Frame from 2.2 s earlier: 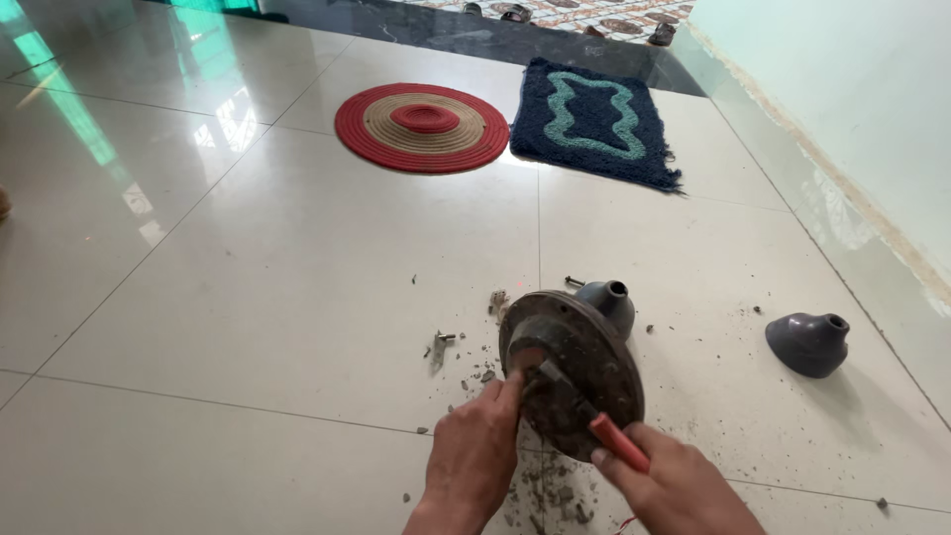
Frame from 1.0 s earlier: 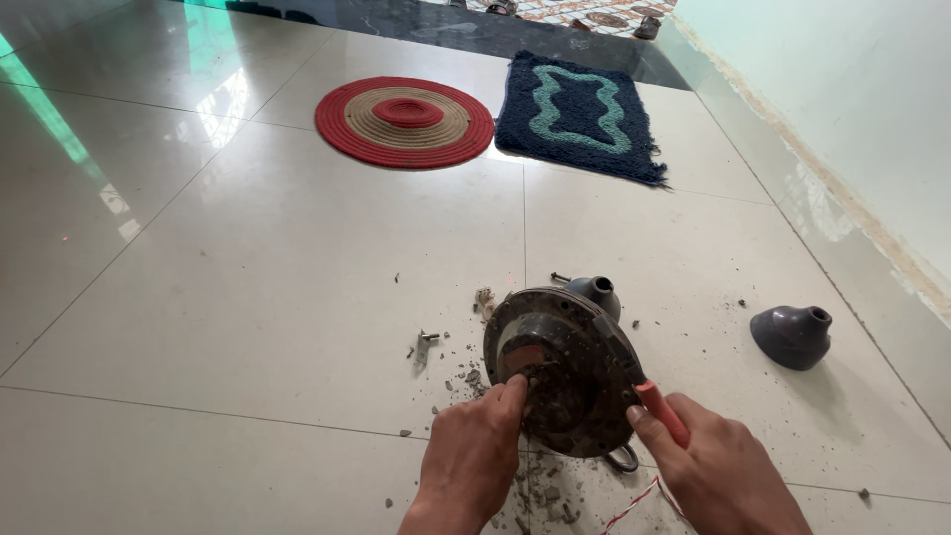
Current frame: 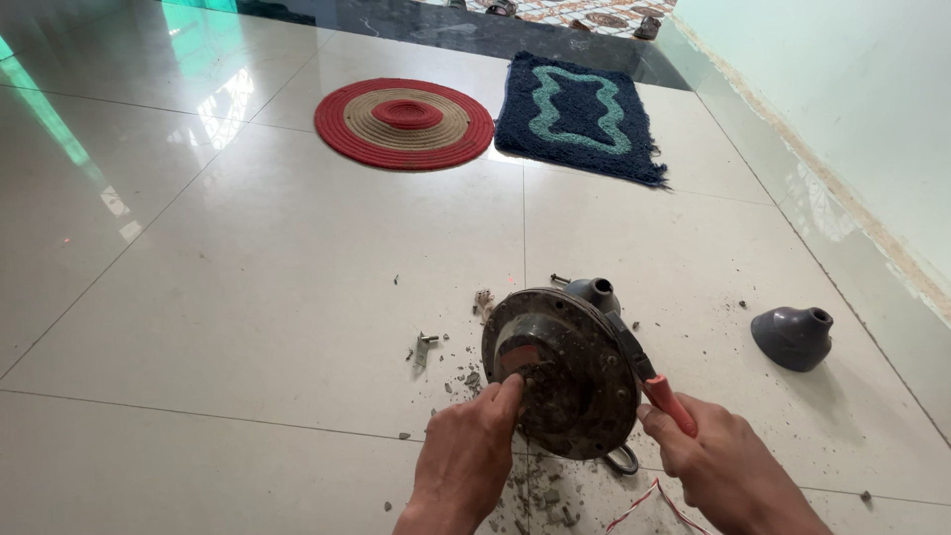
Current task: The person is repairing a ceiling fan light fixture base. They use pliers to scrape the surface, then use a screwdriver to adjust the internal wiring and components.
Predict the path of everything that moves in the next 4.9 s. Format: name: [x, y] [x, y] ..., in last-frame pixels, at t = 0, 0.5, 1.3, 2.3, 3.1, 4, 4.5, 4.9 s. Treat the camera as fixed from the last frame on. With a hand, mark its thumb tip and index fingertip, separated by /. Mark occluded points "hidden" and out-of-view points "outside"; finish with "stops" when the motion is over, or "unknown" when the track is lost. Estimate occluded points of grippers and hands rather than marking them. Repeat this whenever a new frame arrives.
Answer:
round dark brown fan motor housing: [560, 373] [560, 374] [554, 370] [505, 369] [516, 372] [509, 382] [515, 388] [516, 388]
red-handled pliers: [651, 380] [651, 381] [637, 379] [588, 397] [610, 426] [608, 437] [584, 409] [595, 371]
left hand: [500, 406]/[511, 381] [497, 419]/[512, 386] [501, 406]/[502, 378] [467, 426]/[461, 404] [476, 425]/[471, 397] [493, 426]/[481, 425] [493, 431]/[476, 430] [492, 427]/[477, 435]
right hand: [650, 403]/[672, 455] [656, 414]/[678, 458] [645, 423]/[659, 452] [608, 432]/[578, 414] [631, 475]/[621, 440] [629, 484]/[635, 479] [600, 448]/[619, 466] [601, 419]/[614, 432]

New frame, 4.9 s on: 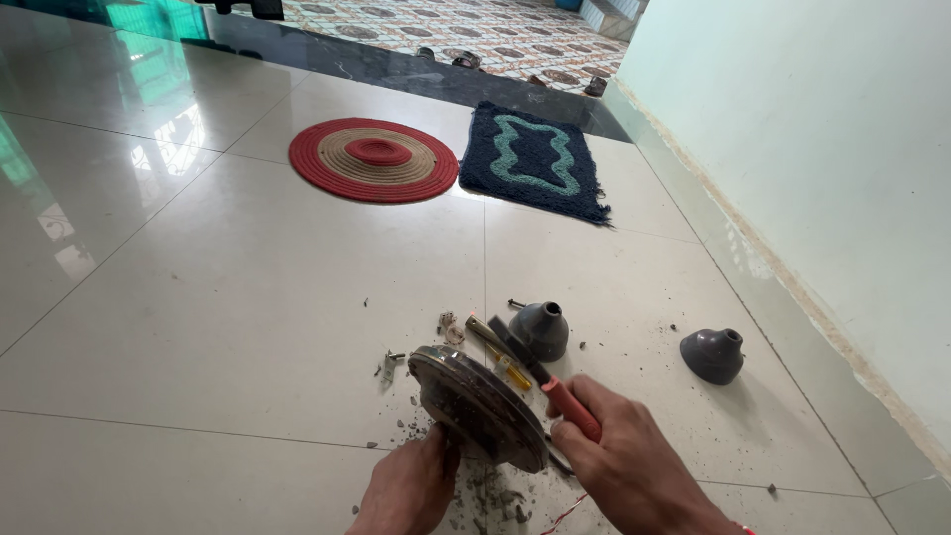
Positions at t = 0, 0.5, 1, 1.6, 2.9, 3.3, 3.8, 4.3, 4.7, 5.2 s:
round dark brown fan motor housing: [477, 407] [480, 409] [482, 407] [477, 398] [482, 384] [489, 394] [484, 391] [492, 391] [501, 391] [508, 395]
red-handled pliers: [547, 383] [536, 407] [532, 405] [528, 390] [536, 370] [588, 361] [529, 414] [557, 375] [570, 361] [583, 368]
left hand: [454, 444]/[439, 454] [454, 448]/[442, 446] [454, 451]/[441, 452] [456, 441]/[441, 445] [471, 421]/[457, 447] [473, 432]/[457, 445] [477, 435]/[465, 444] [478, 436]/[463, 452] [486, 434]/[471, 442] [479, 427]/[467, 440]
right hand: [553, 426]/[564, 439] [552, 439]/[567, 457] [549, 441]/[567, 461] [541, 419]/[554, 434] [545, 392]/[563, 409] [593, 396]/[607, 408] [523, 428]/[560, 436] [558, 404]/[575, 413] [569, 391]/[583, 406] [574, 390]/[586, 408]

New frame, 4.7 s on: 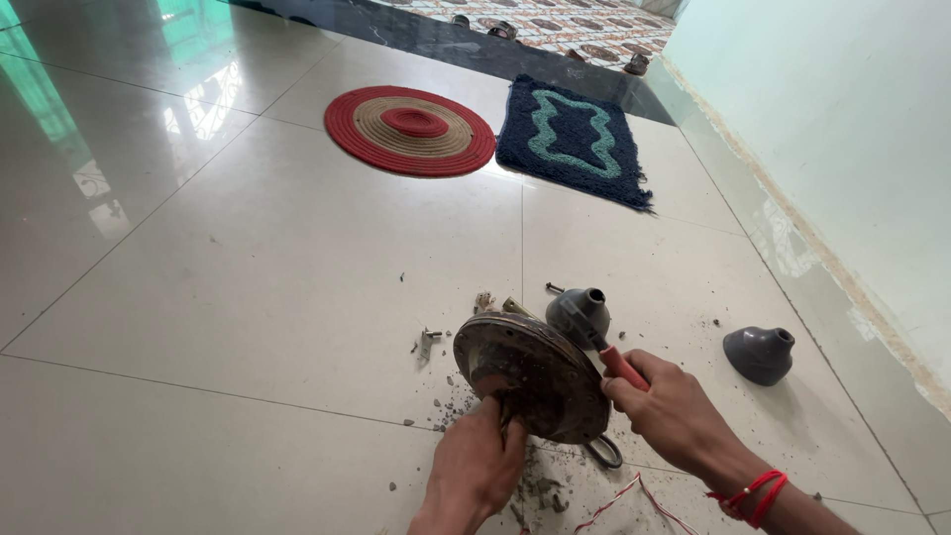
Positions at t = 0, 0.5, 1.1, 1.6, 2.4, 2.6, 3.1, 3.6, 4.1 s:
round dark brown fan motor housing: [532, 376] [539, 381] [530, 370] [535, 370] [536, 372] [539, 374] [541, 381] [533, 388] [516, 388]
red-handled pliers: [606, 351] [622, 359] [607, 362] [611, 390] [605, 347] [613, 392] [608, 392] [604, 392] [584, 387]
left hand: [515, 418]/[499, 425] [510, 410]/[495, 422] [510, 399]/[492, 414] [512, 399]/[493, 415] [513, 400]/[494, 423] [516, 401]/[497, 423] [516, 404]/[495, 428] [486, 383]/[479, 451] [462, 394]/[469, 456]
right hand: [605, 381]/[617, 397] [610, 380]/[620, 400] [600, 384]/[612, 394] [627, 416]/[627, 421] [608, 371]/[607, 372] [614, 365]/[606, 398] [587, 405]/[584, 417] [574, 411]/[595, 389] [594, 420]/[595, 409]

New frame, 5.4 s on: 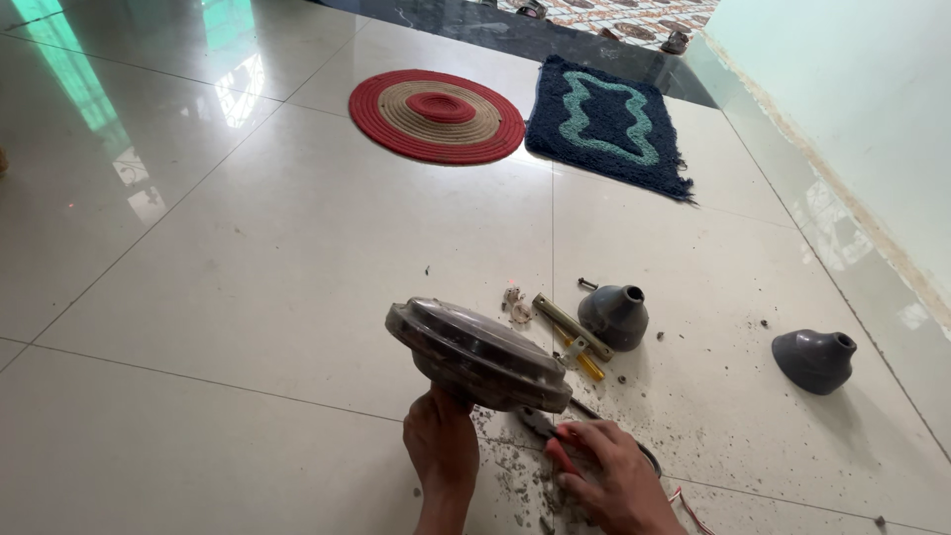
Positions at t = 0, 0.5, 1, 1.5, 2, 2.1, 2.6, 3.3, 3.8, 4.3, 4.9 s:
round dark brown fan motor housing: [478, 357] [571, 388] [575, 403] [571, 399] [571, 393] [577, 377] [549, 403] [553, 404] [542, 402] [557, 382] [533, 392]
left hand: [437, 374]/[464, 418] [520, 383]/[536, 425] [489, 375]/[536, 386] [478, 351]/[497, 337] [479, 341]/[490, 316] [484, 331]/[494, 303] [462, 356]/[478, 334] [463, 347]/[477, 336] [442, 355]/[472, 335] [454, 346]/[485, 320] [443, 355]/[463, 343]
right hand: [562, 480]/[567, 431] [604, 326]/[567, 362] [623, 353]/[604, 381] [616, 349]/[603, 358] [615, 335]/[611, 346] [626, 315]/[620, 326] [601, 357]/[601, 358] [599, 350]/[607, 353] [589, 344]/[601, 340] [617, 334]/[619, 334] [592, 351]/[588, 341]

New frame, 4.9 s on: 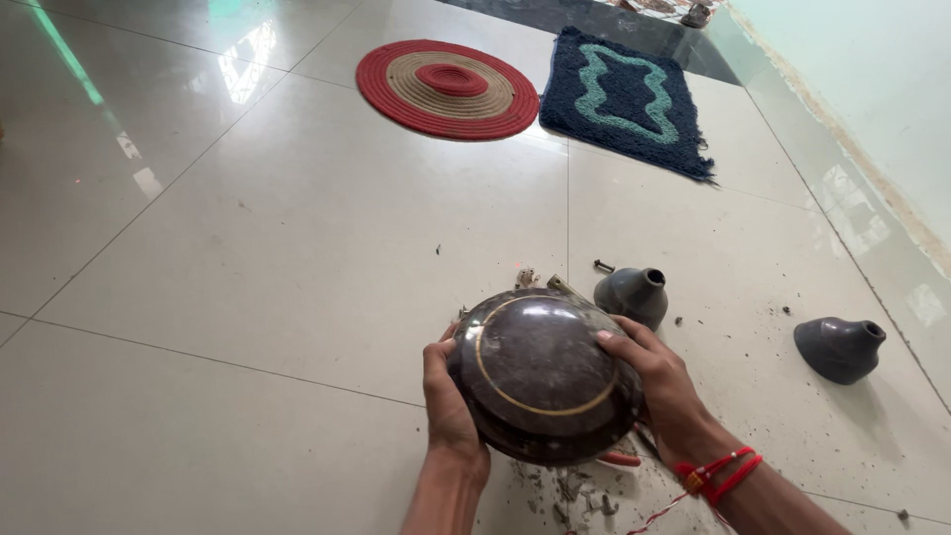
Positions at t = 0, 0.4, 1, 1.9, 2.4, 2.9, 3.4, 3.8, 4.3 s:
round dark brown fan motor housing: [545, 376] [533, 359] [538, 346] [537, 343] [535, 340] [527, 333] [503, 333] [502, 334] [512, 334]
long dark screwdriver with loop handle: [648, 443] [648, 443] [648, 443] [647, 407] [656, 398] [781, 490] [850, 517] [765, 500] [743, 489]
left hand: [454, 337]/[474, 325] [479, 335]/[452, 337] [514, 326]/[444, 344] [502, 328]/[459, 338] [516, 333]/[505, 338] [556, 387]/[484, 350] [513, 383]/[483, 371] [506, 379]/[493, 381] [517, 382]/[504, 383]
right hand: [607, 336]/[601, 325] [599, 316]/[584, 320] [625, 323]/[597, 340] [643, 408]/[642, 397] [656, 377]/[657, 374] [722, 429]/[705, 415] [733, 479]/[688, 442] [696, 495]/[658, 443] [704, 485]/[674, 449]

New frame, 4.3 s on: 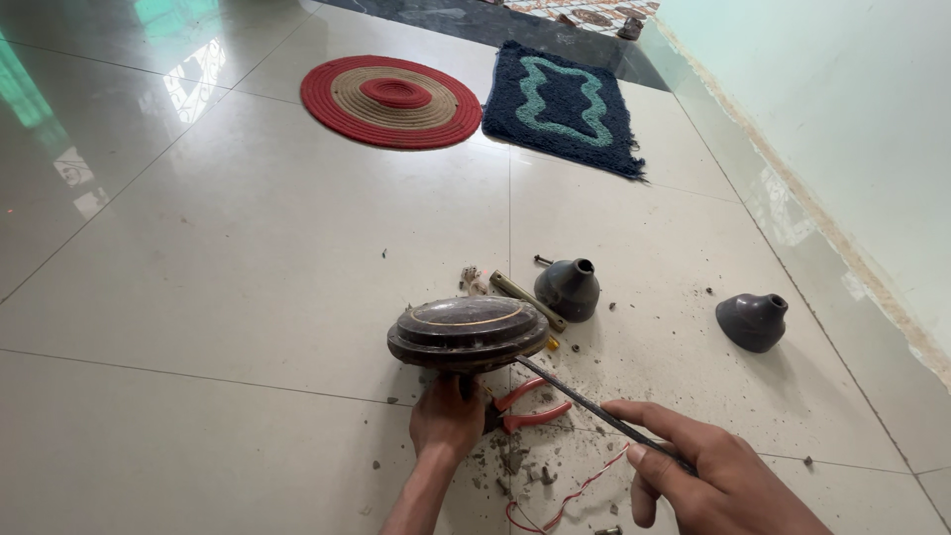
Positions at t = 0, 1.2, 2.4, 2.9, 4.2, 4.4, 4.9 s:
round dark brown fan motor housing: [468, 333] [465, 328] [473, 329] [462, 324] [471, 322] [472, 323] [487, 322]
long dark screwdriver with loop handle: [617, 422] [614, 427] [566, 440] [569, 426] [563, 412] [567, 395] [592, 424]
left hand: [474, 379]/[463, 381] [473, 370]/[459, 369] [484, 380]/[473, 375] [474, 377]/[459, 364] [474, 374]/[464, 363] [473, 375]/[463, 366] [479, 380]/[474, 357]
right hand: [641, 453]/[615, 425] [622, 443]/[603, 415] [588, 497]/[587, 444] [589, 464]/[572, 415] [593, 439]/[578, 406] [586, 410]/[570, 390] [614, 455]/[603, 417]

